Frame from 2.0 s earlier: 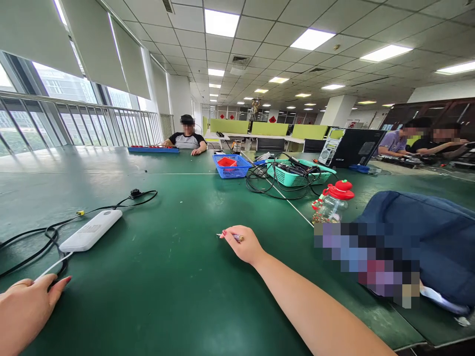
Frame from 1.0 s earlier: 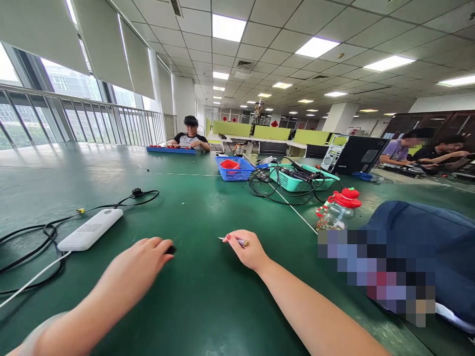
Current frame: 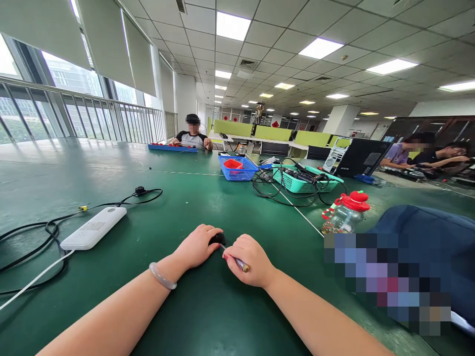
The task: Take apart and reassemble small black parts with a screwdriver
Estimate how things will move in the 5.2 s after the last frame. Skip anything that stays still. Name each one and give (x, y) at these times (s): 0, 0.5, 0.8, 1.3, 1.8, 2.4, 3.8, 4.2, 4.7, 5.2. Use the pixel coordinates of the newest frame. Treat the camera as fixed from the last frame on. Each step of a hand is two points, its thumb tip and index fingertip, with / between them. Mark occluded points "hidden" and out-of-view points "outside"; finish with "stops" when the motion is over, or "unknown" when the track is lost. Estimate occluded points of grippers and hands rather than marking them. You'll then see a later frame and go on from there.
small screwdriver with purple handle: (237, 260) (237, 261) (235, 262) (229, 273) (228, 271) (229, 267) (234, 258) (235, 256) (235, 249) (236, 243)
left hand: (218, 244)/(223, 232) (218, 243)/(223, 232) (217, 243)/(223, 232) (216, 242)/(224, 233) (216, 242)/(224, 233) (215, 243)/(223, 233) (217, 242)/(222, 231) (217, 241)/(221, 227) (217, 241)/(220, 222) (218, 244)/(221, 223)
right hand: (227, 255)/(226, 262) (228, 256)/(226, 261) (226, 258)/(225, 262) (220, 273)/(225, 272) (220, 270)/(224, 271) (220, 266)/(223, 268) (226, 254)/(227, 260) (228, 252)/(228, 257) (228, 247)/(227, 249) (233, 243)/(227, 241)

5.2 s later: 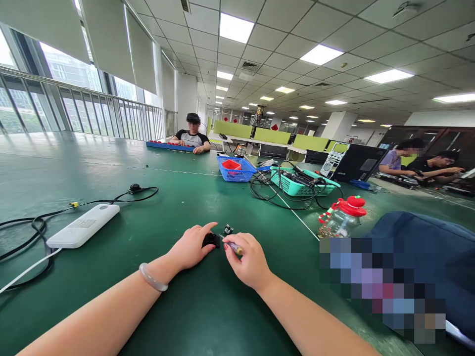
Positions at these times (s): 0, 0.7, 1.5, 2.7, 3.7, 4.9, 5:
small screwdriver with purple handle: (232, 245) (228, 252) (242, 235) (237, 240) (230, 249) (234, 245) (234, 245)
left hand: (212, 245)/(217, 224) (213, 246)/(218, 233) (215, 245)/(219, 235) (214, 246)/(219, 234) (217, 248)/(220, 234) (201, 229)/(203, 233) (207, 231)/(213, 227)
right hand: (228, 245)/(222, 243) (222, 252)/(217, 252) (239, 227)/(235, 235) (233, 235)/(230, 245) (224, 248)/(219, 252) (229, 245)/(223, 243) (230, 245)/(223, 243)

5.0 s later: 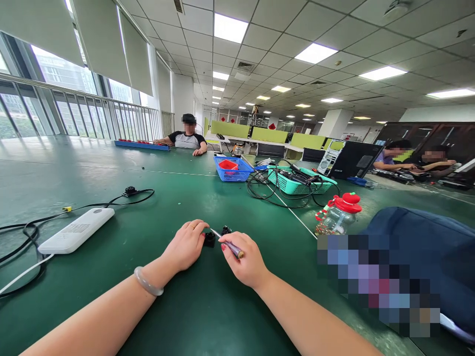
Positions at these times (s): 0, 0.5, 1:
small screwdriver with purple handle: (229, 245) (249, 228) (239, 234)
left hand: (204, 233)/(210, 228) (209, 242)/(214, 234) (209, 243)/(215, 229)
right hand: (225, 246)/(219, 244) (246, 223)/(245, 224) (237, 230)/(235, 234)

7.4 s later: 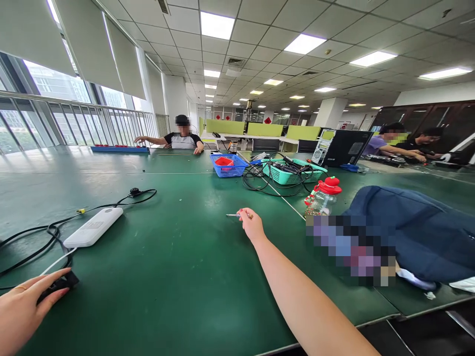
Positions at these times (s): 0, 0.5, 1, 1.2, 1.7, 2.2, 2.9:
small screwdriver with purple handle: (239, 216) (239, 215) (239, 214) (239, 214) (229, 229) (224, 238) (221, 242)
black plastic housing: hidden hidden (119, 256) (186, 232) (210, 224) stops
right hand: (240, 209)/(237, 215) (240, 209)/(237, 215) (239, 208)/(237, 215) (235, 213)/(235, 215) (222, 228)/(223, 233) (215, 239)/(220, 242) (209, 243)/(217, 245)

